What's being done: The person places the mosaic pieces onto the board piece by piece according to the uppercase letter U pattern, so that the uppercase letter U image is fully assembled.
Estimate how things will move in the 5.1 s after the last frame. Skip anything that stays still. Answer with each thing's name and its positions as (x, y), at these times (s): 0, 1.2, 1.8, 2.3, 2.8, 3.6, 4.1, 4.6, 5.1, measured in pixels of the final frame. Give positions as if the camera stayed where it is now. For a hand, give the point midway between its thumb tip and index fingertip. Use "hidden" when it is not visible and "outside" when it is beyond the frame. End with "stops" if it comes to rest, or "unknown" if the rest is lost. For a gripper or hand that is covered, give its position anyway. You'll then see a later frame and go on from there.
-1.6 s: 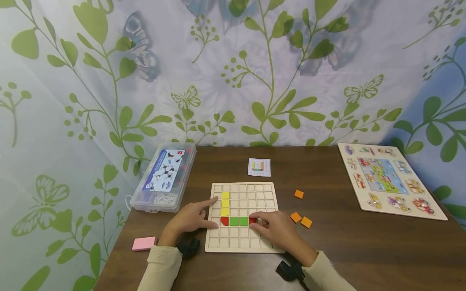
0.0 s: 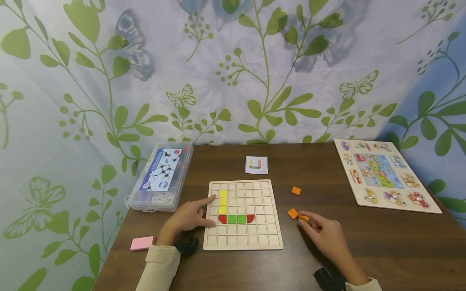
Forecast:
orange square mosaic tile: (304, 217) (303, 219) (303, 218) (293, 220) (289, 219) (275, 214) (266, 211) (259, 211) (254, 211)
right hand: (303, 220) (309, 221) (309, 221) (298, 223) (294, 222) (278, 217) (270, 215) (262, 214) (258, 213)

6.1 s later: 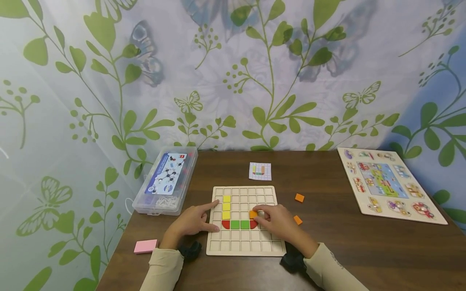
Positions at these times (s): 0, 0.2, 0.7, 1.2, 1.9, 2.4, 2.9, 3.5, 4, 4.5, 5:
right hand: (256, 217) (256, 216) (261, 216) (272, 218) (294, 221) (298, 220) stops

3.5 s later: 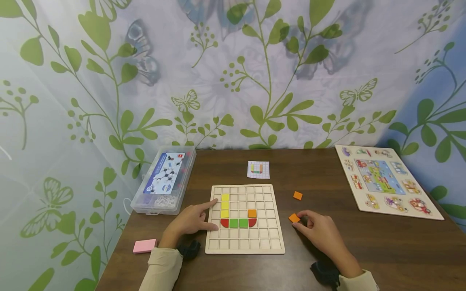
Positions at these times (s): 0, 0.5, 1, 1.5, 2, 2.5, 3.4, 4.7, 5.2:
orange square mosaic tile: (294, 218) (293, 218) (293, 218) (292, 217) (290, 217) (287, 215) (277, 210) (262, 205) (257, 204)
right hand: (299, 222) (298, 221) (298, 220) (298, 220) (295, 220) (292, 219) (282, 213) (267, 208) (262, 207)

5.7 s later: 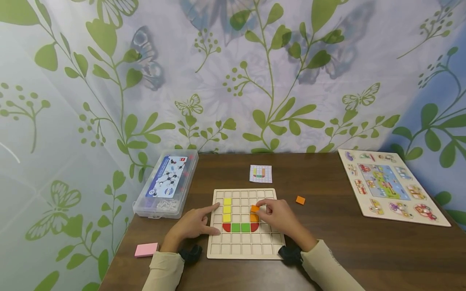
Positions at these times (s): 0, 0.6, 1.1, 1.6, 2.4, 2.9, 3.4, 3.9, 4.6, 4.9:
right hand: (259, 211) (258, 210) (258, 210) (261, 206) (293, 196) (306, 195) (307, 200) (306, 202) stops

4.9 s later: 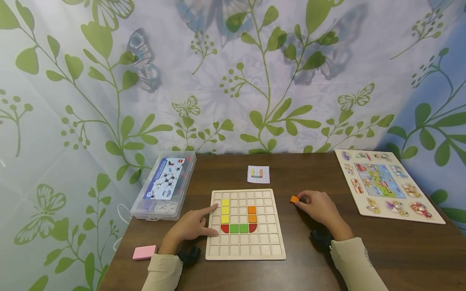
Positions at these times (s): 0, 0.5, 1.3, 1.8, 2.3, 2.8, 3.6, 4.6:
orange square mosaic tile: (295, 199) (291, 198) (278, 198) (267, 201) (261, 203) (254, 203) stops
right hand: (300, 202) (297, 201) (283, 201) (272, 205) (265, 205) (258, 204) stops

